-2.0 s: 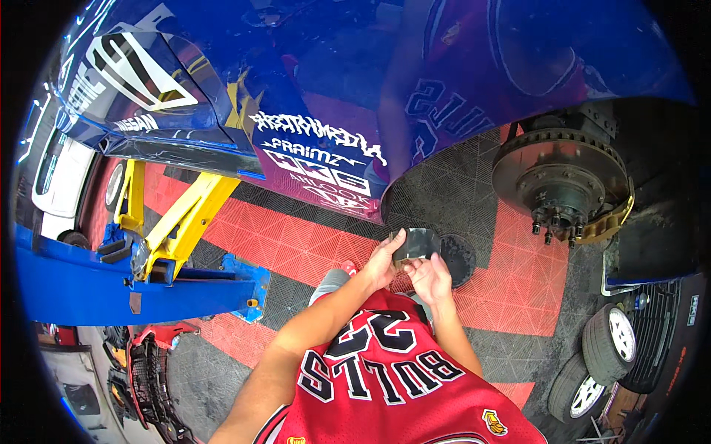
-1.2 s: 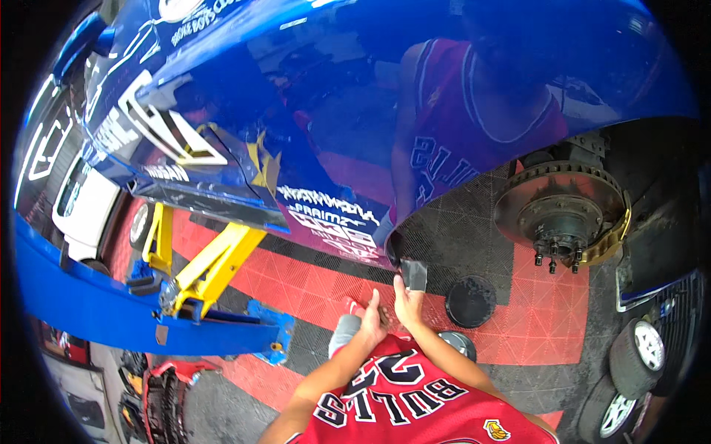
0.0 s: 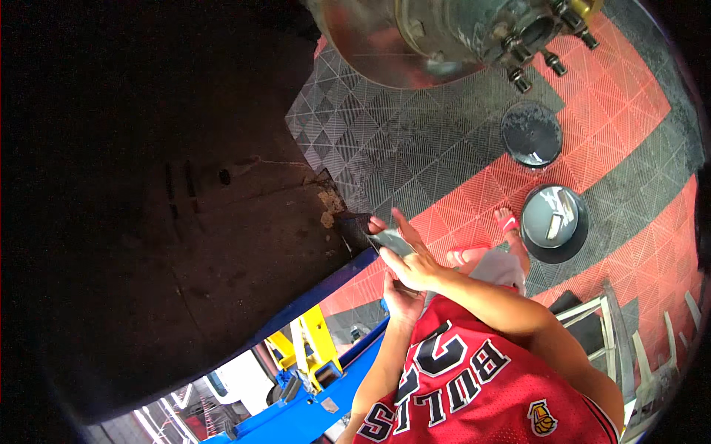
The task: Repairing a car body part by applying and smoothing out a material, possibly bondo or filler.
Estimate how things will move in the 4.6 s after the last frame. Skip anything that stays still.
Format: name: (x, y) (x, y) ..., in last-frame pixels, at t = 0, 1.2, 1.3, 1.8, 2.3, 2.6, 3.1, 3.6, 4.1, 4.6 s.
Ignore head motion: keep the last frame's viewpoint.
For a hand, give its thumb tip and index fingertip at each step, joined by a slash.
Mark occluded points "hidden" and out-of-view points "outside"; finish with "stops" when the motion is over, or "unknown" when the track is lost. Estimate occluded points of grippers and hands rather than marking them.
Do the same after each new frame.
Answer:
dark gray sandpaper sheet: (392, 242) (377, 236) (398, 260) (381, 230) (396, 258) (397, 250) (390, 225) (411, 204) (424, 202) (419, 219)
left hand: (388, 271)/(409, 260) (394, 277)/(413, 266) (398, 274)/(417, 265) (397, 274)/(421, 262) (392, 267)/(409, 249) (389, 268)/(404, 249) (402, 258)/(418, 243) (406, 242)/(423, 241) (403, 235)/(419, 238) (412, 231)/(429, 234)
right hand: (385, 253)/(373, 230) (377, 256)/(372, 228) (389, 271)/(377, 244) (372, 244)/(367, 216) (385, 270)/(381, 244) (386, 263)/(381, 239) (379, 239)/(384, 222) (398, 217)/(419, 230) (409, 212)/(420, 213) (396, 228)/(410, 221)

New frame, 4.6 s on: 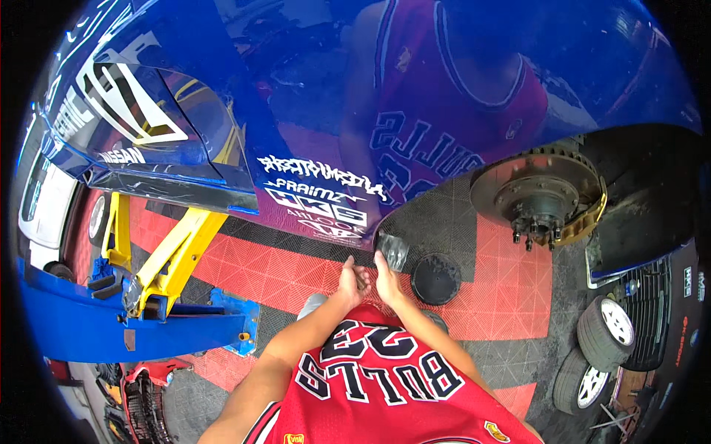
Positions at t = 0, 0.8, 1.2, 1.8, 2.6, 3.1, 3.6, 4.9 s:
dark gray sandpaper sheet: (392, 251) (401, 224) (397, 225) (396, 236) (391, 240) (390, 250) (391, 238) (391, 246)
left hand: (350, 256)/(362, 268) (346, 261)/(358, 273) (339, 264)/(353, 275) (348, 265)/(360, 278) (338, 266)/(351, 278) (345, 265)/(358, 278) stops
right hand: (382, 243)/(375, 248) (390, 223)/(383, 222) (385, 216)/(377, 215) (383, 227)/(377, 236) (380, 240)/(372, 268) (378, 251)/(369, 257) (381, 239)/(369, 251) (381, 247)/(375, 242)

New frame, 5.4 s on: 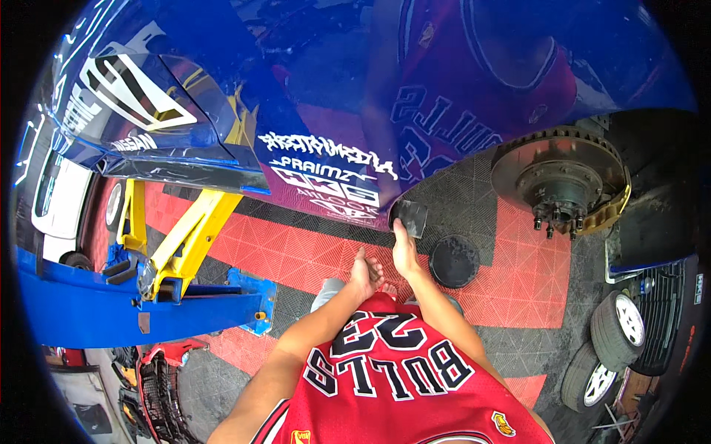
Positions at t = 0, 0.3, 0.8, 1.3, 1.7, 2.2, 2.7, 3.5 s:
dark gray sandpaper sheet: (410, 218) (410, 209) (409, 220) (406, 223) (402, 230) (419, 238) (390, 249) (385, 225)
left hand: (360, 247)/(375, 260) (362, 244)/(376, 258) (363, 245)/(375, 259) (358, 242)/(372, 255) (359, 242)/(374, 256) (379, 241)/(392, 249) (384, 248)/(381, 249) (361, 256)/(365, 262)
right hand: (397, 210)/(389, 214) (403, 210)/(392, 212) (398, 203)/(389, 208) (394, 225)/(391, 219) (392, 229)/(385, 228) (415, 242)/(398, 250) (389, 269)/(411, 242) (384, 239)/(394, 212)

